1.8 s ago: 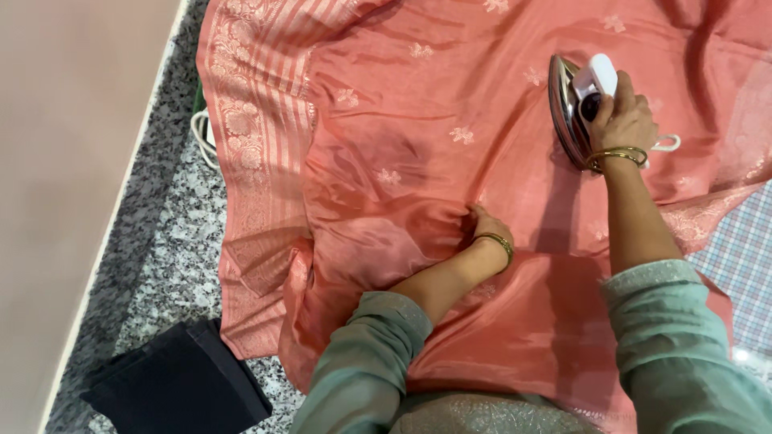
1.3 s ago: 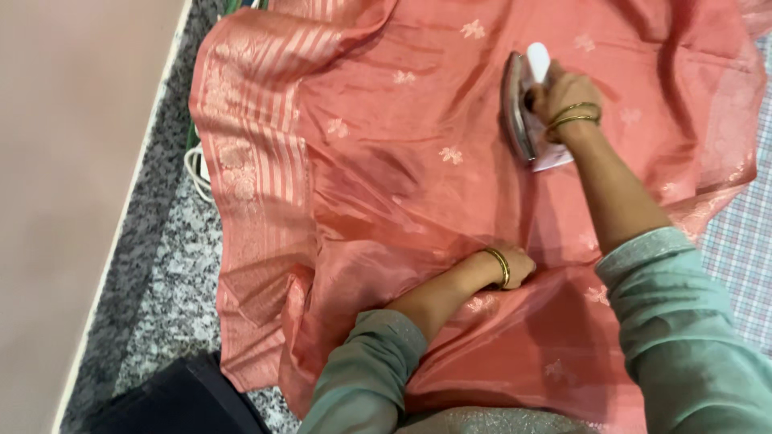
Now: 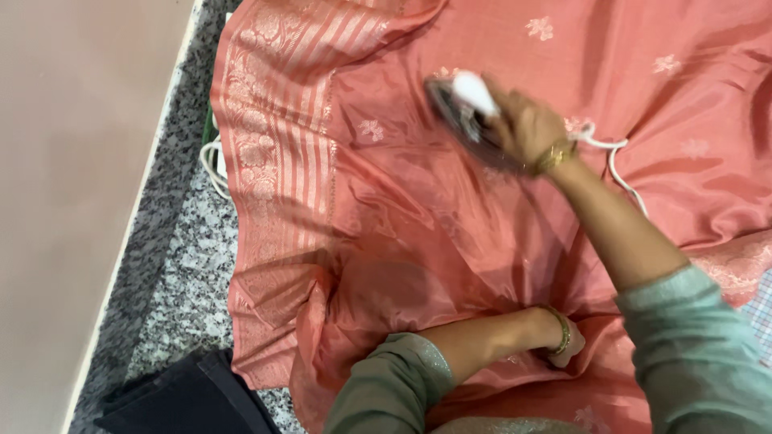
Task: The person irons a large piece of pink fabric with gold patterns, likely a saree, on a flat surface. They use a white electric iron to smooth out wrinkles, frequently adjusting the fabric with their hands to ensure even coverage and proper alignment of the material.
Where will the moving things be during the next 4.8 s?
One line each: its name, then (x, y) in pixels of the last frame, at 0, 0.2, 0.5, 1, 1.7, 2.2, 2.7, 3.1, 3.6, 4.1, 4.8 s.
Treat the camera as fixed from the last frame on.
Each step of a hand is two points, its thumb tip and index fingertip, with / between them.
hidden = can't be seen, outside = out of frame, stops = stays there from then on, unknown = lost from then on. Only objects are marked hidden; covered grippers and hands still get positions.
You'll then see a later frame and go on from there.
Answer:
white electric iron: (480, 121) (459, 185) (456, 108) (475, 58) (389, 146) (527, 223) (626, 160) (599, 136) (560, 144) outside outside
pink saree with gold patterns: (482, 205) (484, 216) (475, 214) (472, 215) (479, 222) (494, 199) (495, 212) (484, 209) (483, 184) (504, 183) (534, 187)
left hand: (557, 358)/(555, 353) (562, 363)/(559, 358) (566, 368)/(563, 364) (575, 371)/(572, 375) (580, 363)/(582, 351) (576, 349)/(580, 337) (589, 352)/(599, 332) (583, 334)/(585, 312) (567, 310)/(572, 288) (567, 284)/(557, 267) (514, 200)/(492, 192)
right hand: (494, 119)/(489, 74) (472, 194)/(459, 154) (477, 104)/(469, 59) (491, 33)/(503, 28) (399, 146)/(390, 109) (496, 229)/(491, 193) (597, 158)/(611, 120) (568, 132)/(586, 98) (520, 141)/(533, 104) (698, 184)/(739, 153) outside

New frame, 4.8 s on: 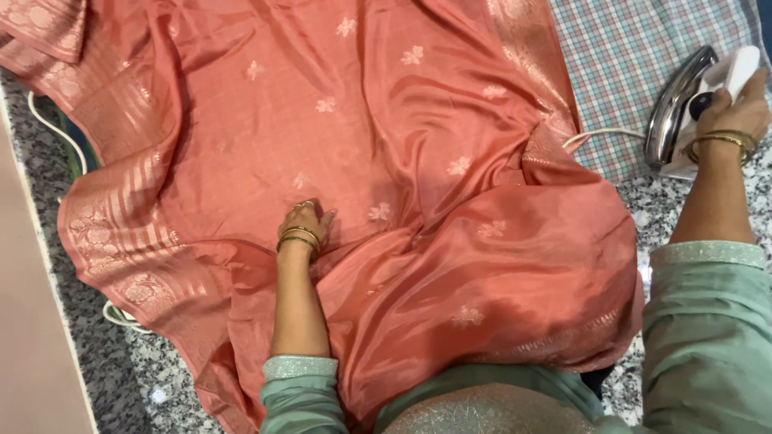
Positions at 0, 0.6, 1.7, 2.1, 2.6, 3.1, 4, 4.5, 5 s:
white electric iron: (700, 111) (671, 109) stops
pink saree with gold patterns: (344, 187) (351, 197) (382, 234) (378, 236) (365, 239) (375, 217) (363, 205) (363, 205) (365, 175)
left hand: (333, 212)/(317, 215) (254, 277)/(250, 273) (234, 393)/(223, 394) (255, 432)/outside (235, 372)/(218, 370) (435, 253)/(421, 219) (524, 343)/(526, 288) (527, 336)/(538, 287) (528, 337)/(540, 295)
right hand: (717, 96)/(754, 67) (607, 146)/(607, 151) (686, 337)/(665, 318) (668, 347)/(643, 340) (663, 259)/(648, 239) (621, 187)/(624, 195) (678, 227)/(681, 212) (476, 36)/(475, 24) (507, 8)/outside

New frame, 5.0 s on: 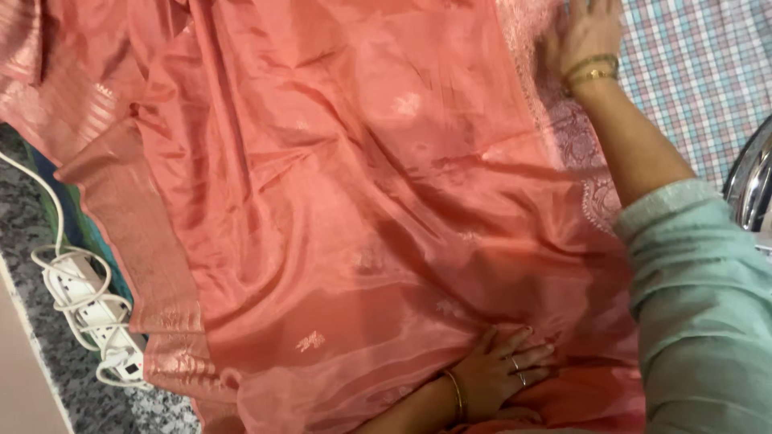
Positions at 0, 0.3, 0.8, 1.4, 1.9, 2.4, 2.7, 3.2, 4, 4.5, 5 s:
white electric iron: (753, 193) (753, 193) outside (576, 139) (436, 144) (436, 53) (420, 123) (434, 175) (458, 189) (448, 184) (461, 183)
pink saree with gold patterns: (362, 211) (370, 228) (343, 240) (343, 240) (343, 240) (343, 240) (343, 240) (343, 240) (352, 251) (351, 238) (345, 249)
left hand: (536, 422)/(554, 372) (533, 424)/(552, 371) (525, 420)/(550, 368) (499, 431)/(521, 377) outside/(508, 397) outside/(504, 397) (482, 413)/(502, 372) (476, 355)/(484, 317) (202, 265)/(167, 275) (122, 282)/(125, 286) (117, 294)/(81, 311)
right hand: (551, 12)/outside (593, 93)/(599, 69) (743, 143)/outside (610, 94)/(600, 68) (464, 116)/(450, 82) outside (443, 70)/(441, 30) (456, 122)/(453, 83) (511, 121)/(502, 92) (502, 117)/(492, 86) (512, 113)/(503, 84)

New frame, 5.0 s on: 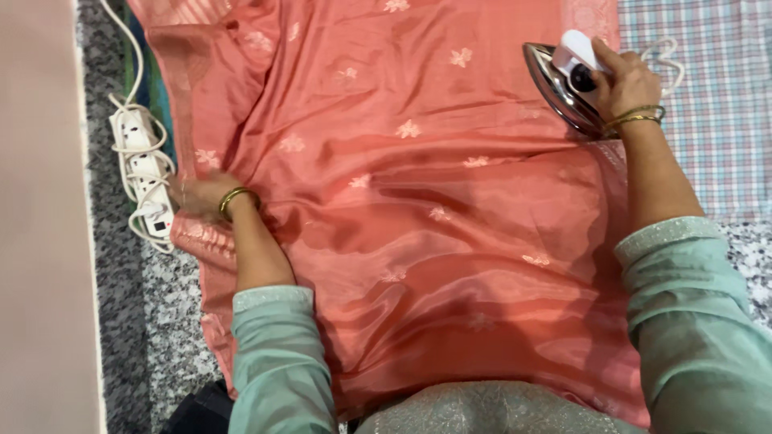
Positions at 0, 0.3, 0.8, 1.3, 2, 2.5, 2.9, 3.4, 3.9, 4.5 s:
white electric iron: (575, 84) (572, 82) (579, 81) (584, 147) (582, 77) outside (608, 25) (564, 89) (516, 123) (510, 122)
pink saree with gold patterns: (404, 193) (406, 191) (406, 197) (412, 193) (405, 122) stops
left hand: (205, 171)/(171, 176) (461, 194)/(460, 152) (470, 236)/(492, 228) (474, 229)/(488, 224) (524, 202)/(525, 177) (521, 211)/(527, 167) (520, 212)/(524, 170) (511, 245)/(521, 214) (498, 240)/(487, 216) (469, 219)/(455, 197)
right hand: (594, 78)/(594, 49) (594, 74)/(594, 44) (593, 77)/(597, 45) (597, 152)/(599, 132) (600, 91)/(610, 35) outside (620, 24)/outside (573, 88)/(596, 41) (528, 119)/(539, 78) (521, 124)/(530, 80)

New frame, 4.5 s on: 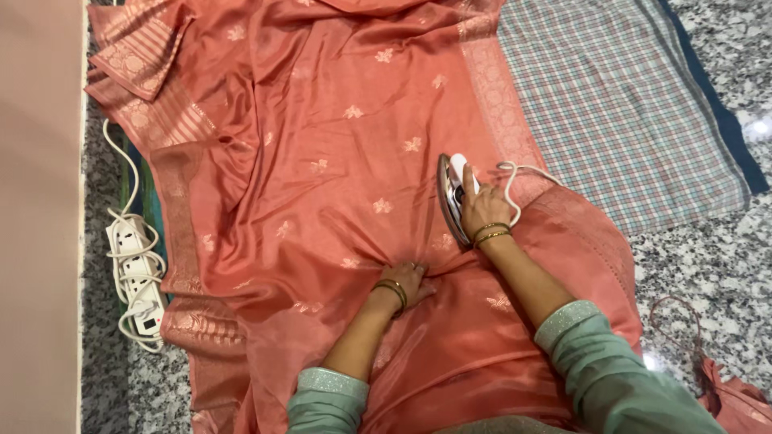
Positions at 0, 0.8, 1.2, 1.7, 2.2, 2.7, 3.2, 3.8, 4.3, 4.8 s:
white electric iron: (460, 199) (476, 110) (456, 131) (437, 218) (461, 142) (454, 169) (415, 232) (412, 244) (416, 240) (453, 216)
pink saree with gold patterns: (356, 205) (374, 208) (372, 229) (370, 237) stops
left hand: (435, 289)/(422, 269) (447, 288)/(436, 264) (445, 292)/(435, 269) (416, 224)/(400, 213) (402, 212)/(374, 189) (401, 208)/(373, 185) (390, 215)/(359, 198) (379, 215)/(335, 205) stops
right hand: (470, 200)/(471, 164) (484, 94)/(490, 93) (463, 124)/(467, 96) (452, 223)/(445, 190) (472, 137)/(473, 104) (458, 167)/(465, 134) (430, 237)/(420, 203) (422, 248)/(414, 213) (424, 242)/(418, 207) (461, 215)/(462, 181)

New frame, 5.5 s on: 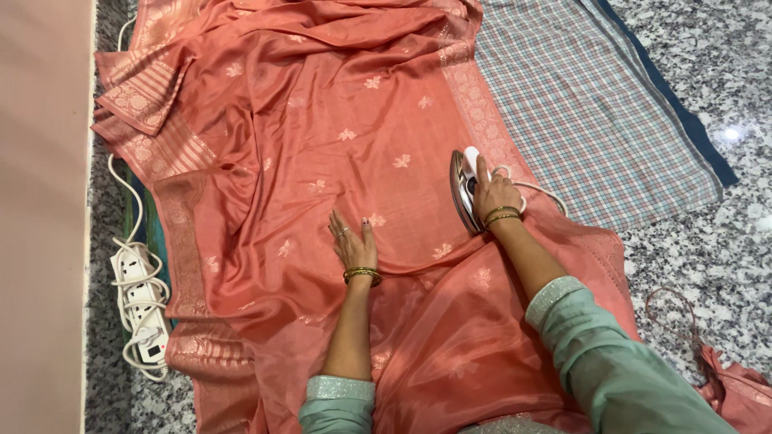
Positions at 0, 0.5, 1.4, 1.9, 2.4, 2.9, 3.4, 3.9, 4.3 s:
white electric iron: (472, 189) (462, 207) (478, 193) (487, 190) (504, 183) (442, 215) (435, 187) (436, 226) (426, 170)
left hand: (367, 219)/(332, 211) (372, 219)/(336, 209) (375, 222)/(340, 211) (374, 223)/(340, 211) (376, 223)/(340, 214) (378, 223)/(343, 211) (381, 225)/(343, 216) (374, 210)/(337, 189) (288, 237)/(259, 228)
right hand: (477, 186)/(482, 157) (472, 208)/(475, 177) (487, 194)/(492, 163) (494, 186)/(503, 156) (510, 178)/(523, 146) (456, 216)/(454, 183) (444, 183)/(444, 152) (446, 223)/(441, 190) (431, 164)/(431, 128)

